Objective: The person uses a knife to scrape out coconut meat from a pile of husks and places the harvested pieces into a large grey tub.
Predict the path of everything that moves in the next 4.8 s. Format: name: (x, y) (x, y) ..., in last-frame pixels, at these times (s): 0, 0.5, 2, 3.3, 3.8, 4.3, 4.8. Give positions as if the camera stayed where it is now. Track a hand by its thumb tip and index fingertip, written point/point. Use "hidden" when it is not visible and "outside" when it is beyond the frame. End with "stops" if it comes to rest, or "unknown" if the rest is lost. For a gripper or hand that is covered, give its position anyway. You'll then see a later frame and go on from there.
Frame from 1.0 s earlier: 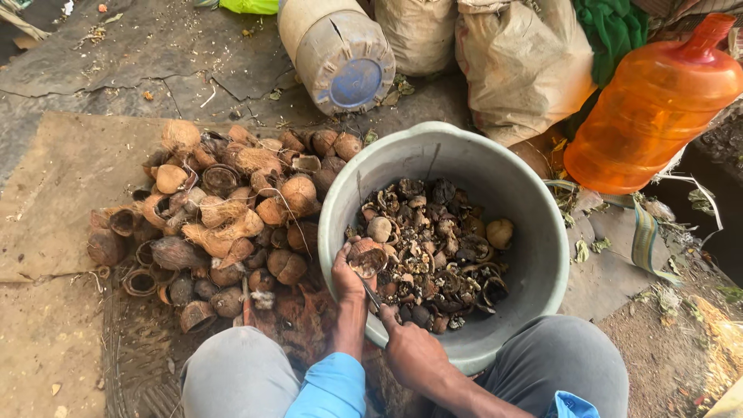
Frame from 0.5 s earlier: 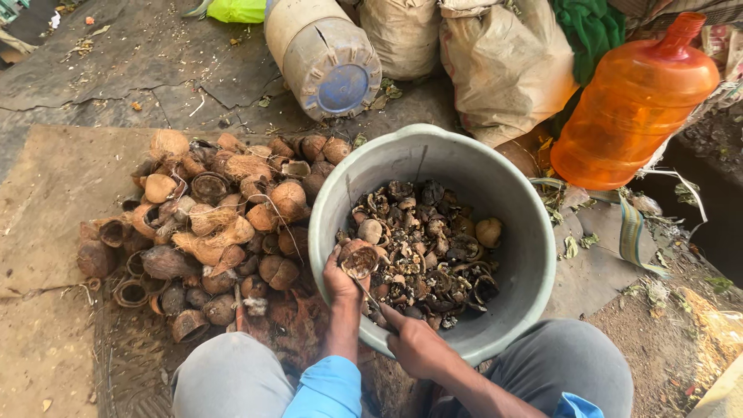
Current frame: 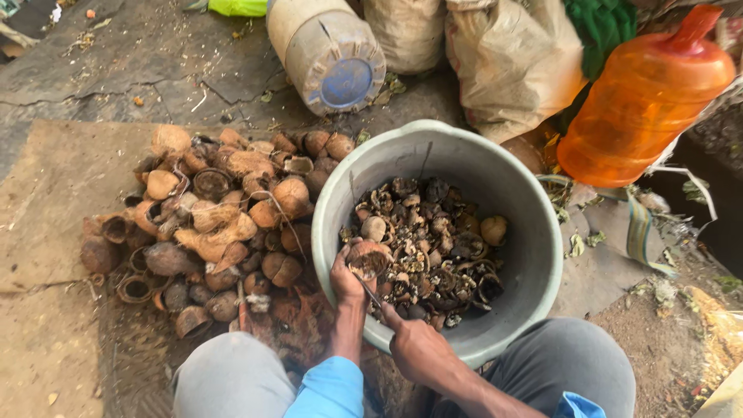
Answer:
brown coconut half shell: (368, 259) (368, 262) (364, 260) (352, 260) (349, 258) (353, 262) (358, 263)
dark metal knife: (375, 298) (381, 306) (385, 302) (374, 308) (373, 316) stops
left hand: (344, 247)/(358, 239) (342, 253)/(352, 243) (343, 247)/(357, 238) (331, 245)/(345, 238) (326, 245)/(340, 237) (332, 247)/(345, 239) (338, 249)/(351, 240)
right hand: (407, 343)/(389, 306) (390, 336)/(385, 307) (406, 337)/(394, 299) (397, 346)/(393, 317) (384, 352)/(386, 323) (385, 353)/(386, 323) (384, 346)/(387, 319)

